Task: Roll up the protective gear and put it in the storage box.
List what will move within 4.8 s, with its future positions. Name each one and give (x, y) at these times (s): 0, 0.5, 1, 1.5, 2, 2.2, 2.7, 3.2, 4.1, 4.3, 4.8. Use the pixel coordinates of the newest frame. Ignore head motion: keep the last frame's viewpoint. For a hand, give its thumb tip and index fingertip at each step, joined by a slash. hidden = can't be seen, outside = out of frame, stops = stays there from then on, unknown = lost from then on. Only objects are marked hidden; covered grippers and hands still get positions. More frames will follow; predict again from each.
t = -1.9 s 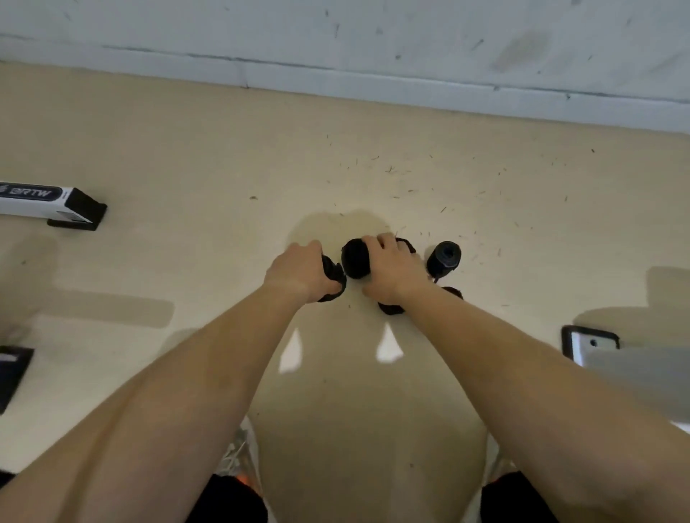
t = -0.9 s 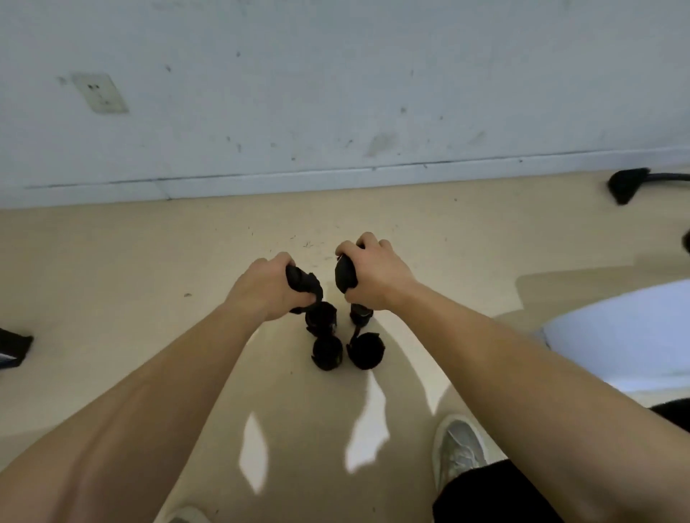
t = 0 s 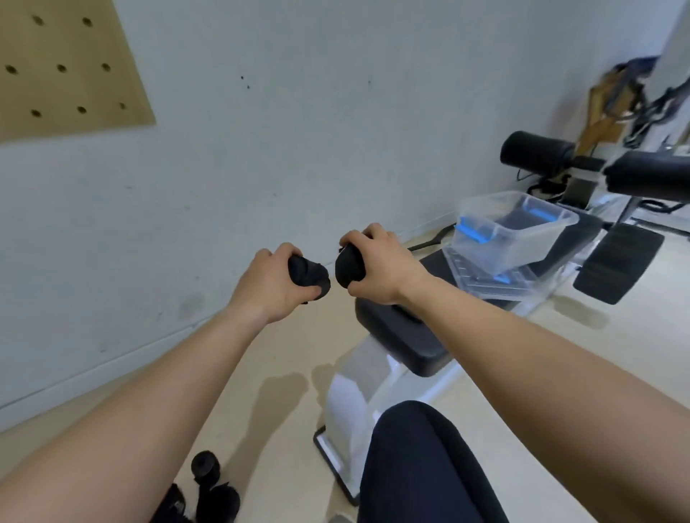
black rolled wrap: (307, 275) (453, 184) (494, 205) (474, 234) (441, 199) (365, 211) (227, 357) (246, 423) (241, 429) stops
black rolled wrap: (351, 266) (517, 184) (512, 219) (501, 243) (469, 205) (399, 215) (255, 349) (266, 410) (259, 419) stops
black rolled wrap: outside outside outside outside outside outside outside outside outside outside (193, 488)
black rolled wrap: (219, 504) (219, 504) (219, 504) (219, 504) (219, 504) (219, 504) (219, 504) (219, 504) (219, 504) (210, 512) (218, 477)
clear storage box with blue latches: (509, 231) (509, 231) (509, 231) (509, 231) (463, 194) (387, 203) (242, 338) (253, 400) (252, 406) stops
left hand: (321, 291)/(301, 259) (462, 199)/(448, 168) (495, 215)/(504, 195) (484, 215)/(480, 214) (426, 190)/(409, 179) (345, 201)/(334, 193) (199, 360)/(191, 353) (226, 434)/(218, 426) outside/(180, 502) outside/(179, 518) (190, 500)/(181, 472)
right hand: (353, 284)/(344, 244) (511, 199)/(531, 158) (502, 228)/(510, 215) (509, 222)/(509, 227) (489, 202)/(500, 178) (415, 211)/(421, 185) (277, 341)/(274, 314) (274, 401)/(277, 381) (222, 519)/(192, 488) (230, 508)/(215, 490) (218, 493)/(233, 470)

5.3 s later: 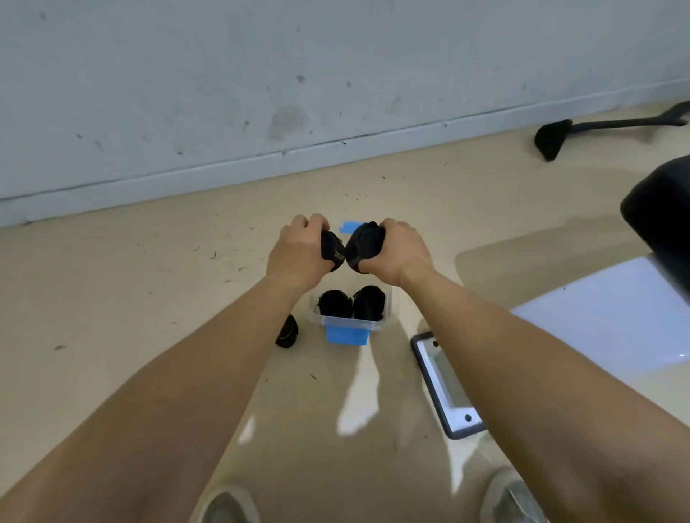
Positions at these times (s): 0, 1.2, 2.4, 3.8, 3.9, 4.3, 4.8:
black rolled wrap: (330, 250) (338, 279) hidden (343, 289) stops
black rolled wrap: (365, 246) (363, 284) (372, 289) stops
black rolled wrap: (230, 345) (230, 345) (256, 272) (357, 259) stops
small black rolled wrap: (287, 331) (287, 331) (300, 266) (372, 259) stops
left hand: (331, 261)/(324, 229) (331, 282)/(335, 262) (269, 284)/(249, 252) (356, 258)/(350, 247) (355, 257)/(349, 249) (355, 250)/(350, 231) (576, 129)/(562, 92)
right hand: (355, 264)/(377, 238) (367, 286)/(371, 283) (303, 275)/(300, 248) (385, 261)/(379, 265) (385, 261)/(378, 264) (386, 250)/(384, 233) (681, 124)/(676, 83)

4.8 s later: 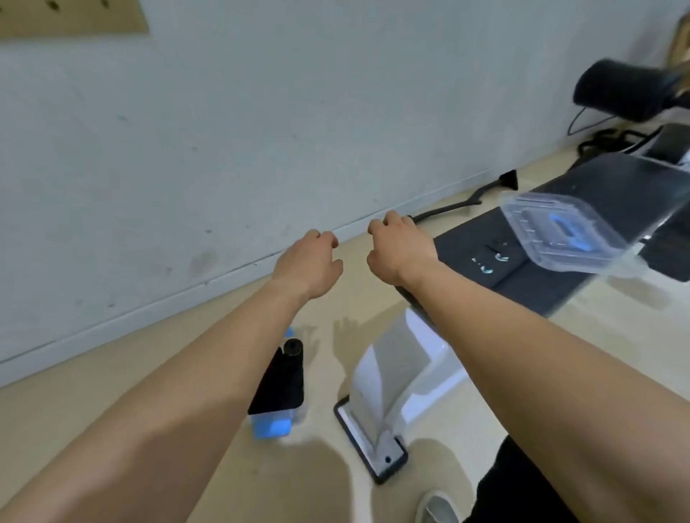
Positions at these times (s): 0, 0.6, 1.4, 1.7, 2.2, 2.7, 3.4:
black rolled wrap: (264, 400) (264, 400) (264, 400) (264, 400) hidden hidden (198, 440)
black rolled wrap: (290, 396) (290, 396) (290, 396) (290, 396) hidden hidden (195, 414)
black rolled wrap: (290, 373) (290, 373) (290, 373) (290, 373) hidden hidden (225, 398)
clear storage box with blue latches: (278, 383) (278, 383) (278, 383) (278, 383) (278, 383) (278, 383) (224, 414)
clear box lid with blue handle: (563, 232) (591, 223) (320, 211) (264, 306) (277, 366) (268, 370) (219, 408)
left hand: (337, 258)/(332, 239) (545, 271)/(548, 251) (264, 253)/(228, 242) (217, 326)/(212, 334) (258, 407)/(262, 417) (262, 409)/(271, 413) (176, 425)/(151, 433)
right hand: (376, 249)/(374, 229) (569, 275)/(560, 252) (368, 181)/(365, 174) (314, 254)/(307, 244) (305, 324)/(303, 308) (279, 328)/(273, 323) (264, 388)/(278, 386)

